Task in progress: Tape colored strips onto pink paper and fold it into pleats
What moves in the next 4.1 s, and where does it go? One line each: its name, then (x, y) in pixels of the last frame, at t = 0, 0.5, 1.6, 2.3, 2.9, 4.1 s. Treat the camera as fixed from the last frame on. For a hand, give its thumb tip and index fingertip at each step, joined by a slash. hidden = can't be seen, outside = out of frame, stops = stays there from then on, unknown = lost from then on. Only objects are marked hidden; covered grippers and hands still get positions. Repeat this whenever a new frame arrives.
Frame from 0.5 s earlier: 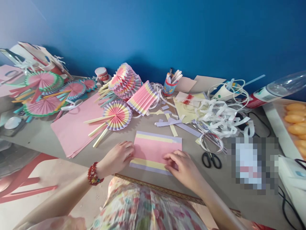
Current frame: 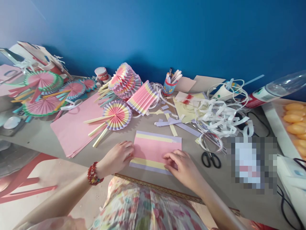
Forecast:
short yellow paper strip: (172, 125) (172, 125) (172, 125) (172, 125) (172, 125) (179, 136)
left hand: (134, 154)/(132, 158) (133, 155)/(131, 158) (142, 186)/(152, 166) (144, 185)/(157, 170) (140, 170)/(147, 166) (177, 131)/(171, 132)
right hand: (168, 164)/(165, 160) (169, 164)/(168, 163) (174, 171)/(166, 171) (179, 173)/(168, 169) (177, 130)/(175, 129) (190, 141)/(187, 135)

